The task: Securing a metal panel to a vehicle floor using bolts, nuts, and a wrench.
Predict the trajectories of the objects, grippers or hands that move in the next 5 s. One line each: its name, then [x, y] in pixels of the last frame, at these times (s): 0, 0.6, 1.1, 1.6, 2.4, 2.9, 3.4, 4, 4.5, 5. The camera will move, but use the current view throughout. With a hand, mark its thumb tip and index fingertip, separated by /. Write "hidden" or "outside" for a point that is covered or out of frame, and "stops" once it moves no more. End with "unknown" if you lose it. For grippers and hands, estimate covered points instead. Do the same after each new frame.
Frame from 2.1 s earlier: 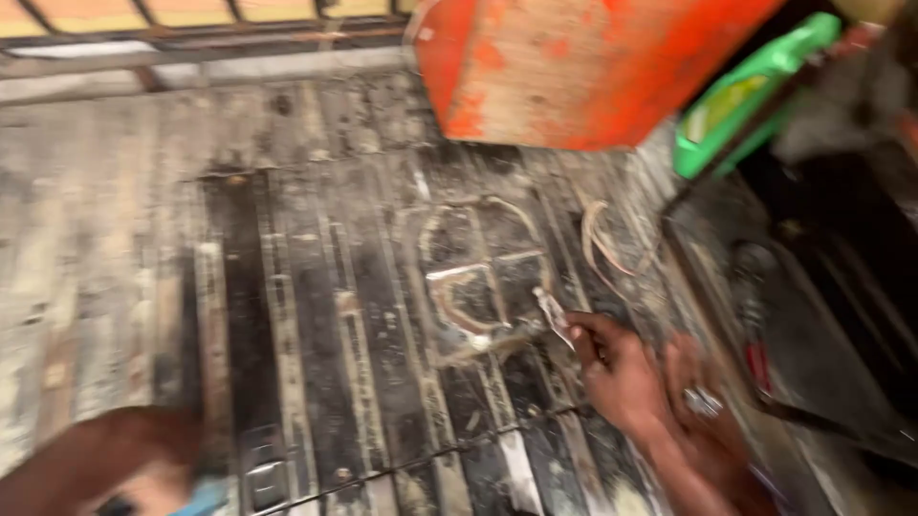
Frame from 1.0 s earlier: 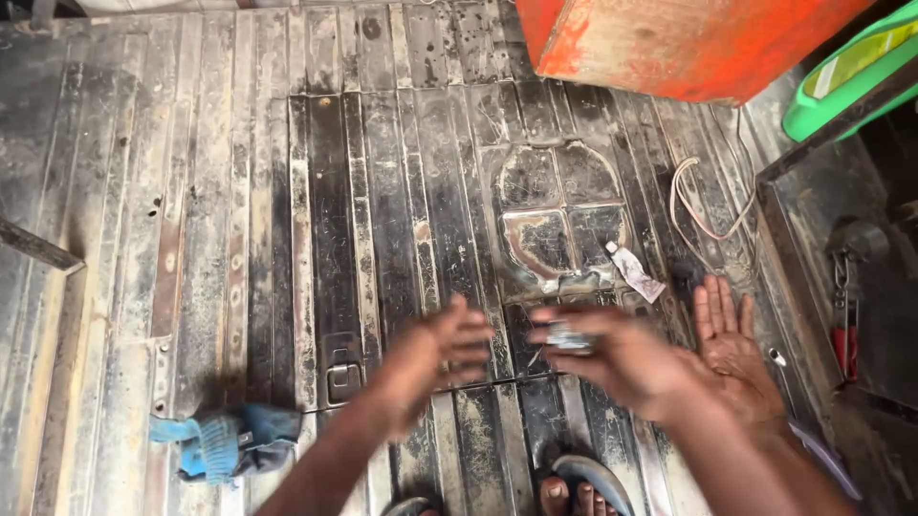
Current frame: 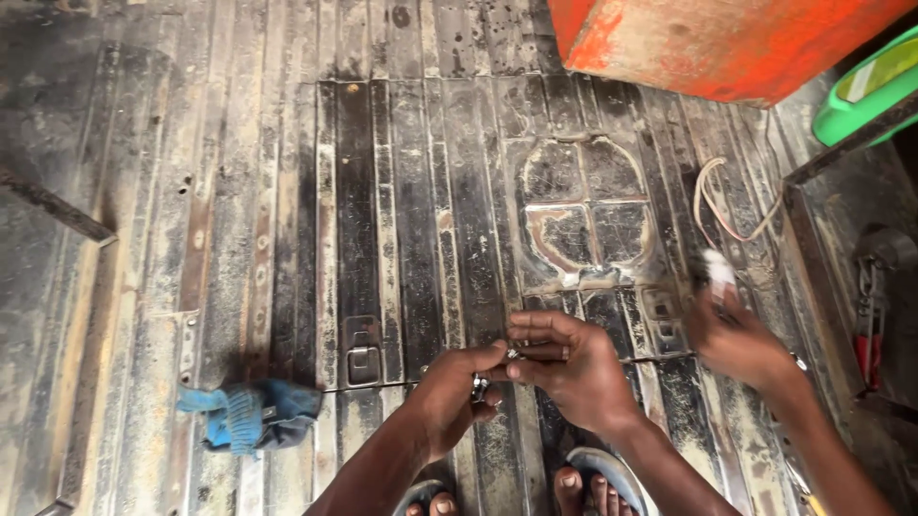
handful of small bolts and nuts: [483, 381] [498, 371] [500, 346] [499, 349] [497, 360] [493, 359] [456, 384] [458, 388] [460, 391] [489, 371]
left hand: [495, 338]/[515, 370] [498, 360]/[490, 369] [487, 346]/[501, 364] [486, 346]/[499, 364] [485, 342]/[491, 389] [489, 337]/[499, 376] [461, 351]/[465, 369] [461, 361]/[466, 370] [490, 403]/[482, 403] [484, 358]/[489, 378]
right hand: [518, 367]/[509, 325] [508, 376]/[494, 365] [523, 352]/[514, 333] [513, 356]/[503, 348] [507, 358]/[502, 346] [506, 344]/[494, 351] [501, 399]/[487, 390] [499, 406]/[492, 404] [502, 409]/[494, 401] [500, 383]/[497, 369]

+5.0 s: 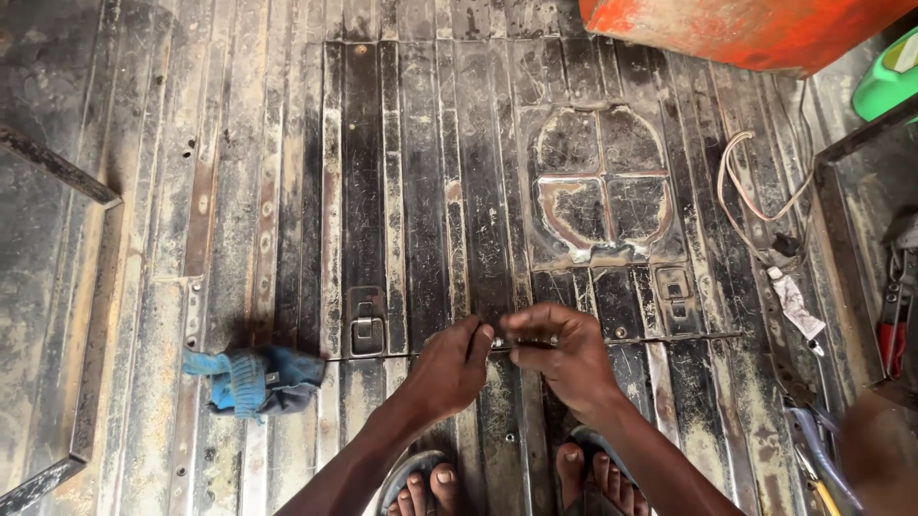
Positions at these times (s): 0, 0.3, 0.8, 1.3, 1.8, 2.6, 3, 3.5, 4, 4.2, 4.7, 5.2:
handful of small bolts and nuts: [495, 343] [496, 343] [492, 355] [484, 345] [485, 354] [470, 339] [475, 346] [486, 375] [497, 369] [500, 356] stops
left hand: [491, 329]/[495, 350] [489, 332]/[497, 352] [483, 336]/[490, 361] [476, 332]/[482, 360] [489, 350]/[492, 371] [478, 330]/[495, 309] [483, 313]/[494, 319] [478, 355]/[490, 362] [474, 379]/[504, 367] [516, 371]/[509, 369] [499, 352]/[506, 369] [486, 356]/[494, 369]
right hand: [506, 354]/[503, 341] [508, 351]/[500, 334] [511, 340]/[499, 345] [513, 396]/[507, 379] [494, 365]/[490, 343] [497, 369]/[497, 352] [491, 352]/[491, 317] [526, 364]/[522, 338] [530, 363]/[524, 350] [522, 346]/[515, 338] [519, 338]/[505, 334] [514, 348]/[510, 330]

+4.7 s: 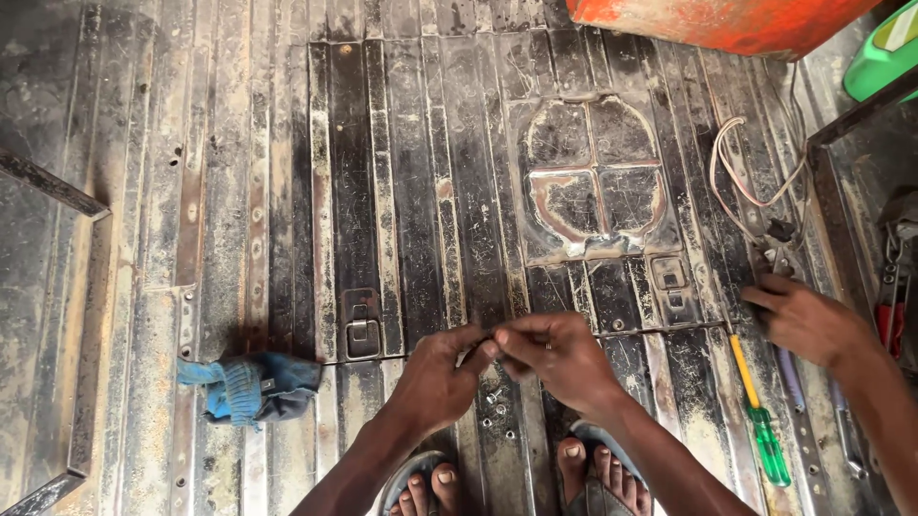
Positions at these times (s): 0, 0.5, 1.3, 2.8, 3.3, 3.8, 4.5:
handful of small bolts and nuts: [488, 348] [492, 347] [478, 382] [495, 419] stops
left hand: [491, 346]/[499, 363] [478, 351]/[487, 363] [474, 368]/[478, 386] [486, 355]/[492, 348] [482, 341]/[485, 343] [472, 342]/[479, 345] [473, 340]/[480, 342]
right hand: [512, 331]/[497, 328] [506, 341]/[501, 323] [518, 360]/[502, 344] [499, 362]/[487, 349] [502, 343]/[490, 344] [491, 339]/[495, 328] [502, 323]/[492, 319]

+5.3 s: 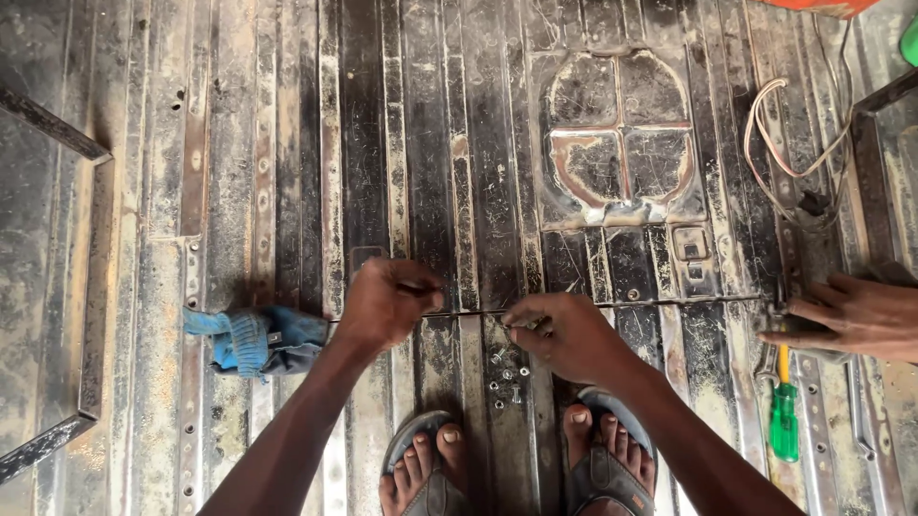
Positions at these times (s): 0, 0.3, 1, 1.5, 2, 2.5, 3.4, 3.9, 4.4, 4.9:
left hand: [438, 298]/[444, 288] [421, 312]/[434, 300] [427, 305]/[445, 298] [426, 299]/[446, 300] [424, 296]/[440, 290] [426, 295]/[436, 287] [419, 300]/[432, 271] [413, 299]/[426, 271] [400, 312]/[406, 258] [398, 318]/[405, 261]
right hand: [514, 335]/[508, 326] [514, 336]/[509, 324] [516, 321]/[510, 314] [488, 294]/[483, 288] [484, 303]/[486, 294] [488, 284]/[491, 285] [488, 285]/[488, 280] [454, 297]/[452, 289] [433, 310]/[426, 285] [433, 306]/[429, 288]

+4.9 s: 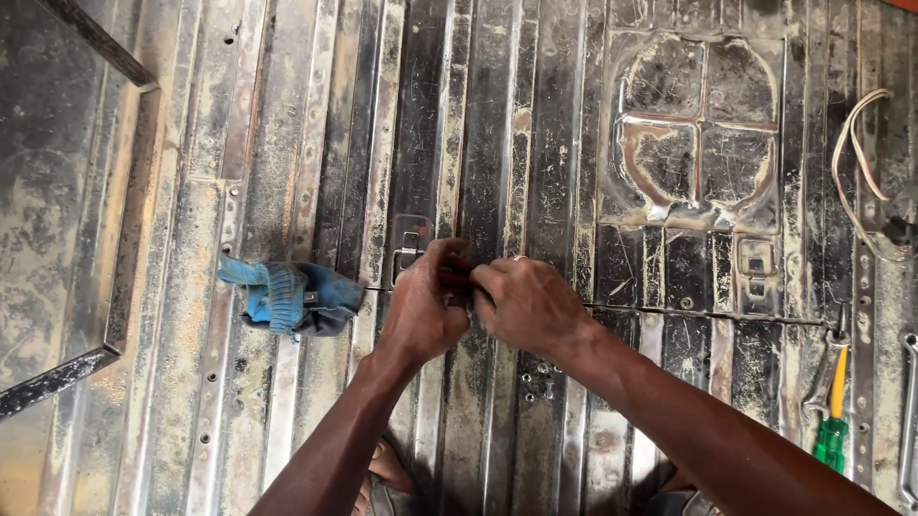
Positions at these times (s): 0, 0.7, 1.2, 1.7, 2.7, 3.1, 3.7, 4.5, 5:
silver ring wrench: [911, 416] [911, 416] [911, 416] [911, 416] [911, 416] outside [686, 320] [546, 133] [553, 213]
left hand: [450, 306]/[466, 245] [451, 294]/[456, 261] [451, 289]/[457, 265] [445, 288]/[455, 266] [487, 296]/[485, 281] [482, 299]/[492, 258] [468, 293]/[478, 269] [470, 281]/[480, 280] [456, 288]/[474, 296]
right hand: [487, 298]/[484, 278] [486, 285]/[490, 280] [493, 286]/[500, 277] [492, 278]/[492, 273] [609, 309]/[613, 293] outside [814, 409]/[800, 409] [579, 178]/[602, 158] [585, 249]/[583, 252]

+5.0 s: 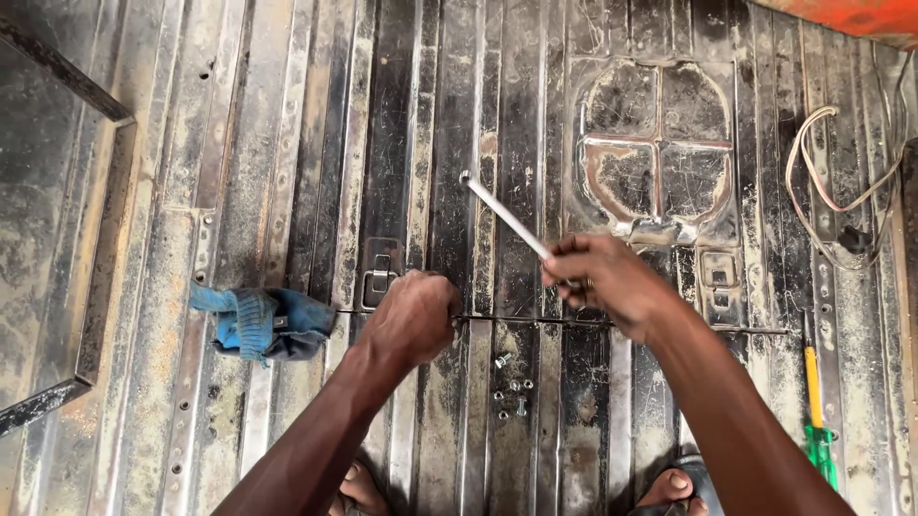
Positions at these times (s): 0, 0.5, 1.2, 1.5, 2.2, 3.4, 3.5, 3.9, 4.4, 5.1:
small steel bolt: hidden [449, 305] [457, 307] [467, 304] [493, 297] [488, 300] [483, 284] hidden hidden hidden
silver ring wrench: [516, 229] [582, 243] [532, 263] [452, 271] [510, 261] [499, 241] [505, 228] [524, 237] [442, 259] [413, 266]
left hand: [429, 307]/[447, 314] [428, 315]/[443, 307] [431, 312]/[446, 304] [427, 316]/[446, 303] [433, 309]/[453, 300] [471, 296]/[488, 283] [454, 295]/[483, 275] [400, 287]/[395, 273] [377, 285]/[402, 261] [377, 292]/[391, 262]
right hand: [549, 263]/[548, 265] [560, 310]/[548, 283] [515, 310]/[517, 298] [457, 312]/[454, 310] [500, 306]/[501, 298] [495, 295]/[494, 284] [498, 290]/[497, 281] [517, 291]/[516, 283] [464, 303]/[461, 294] [446, 302]/[452, 293]

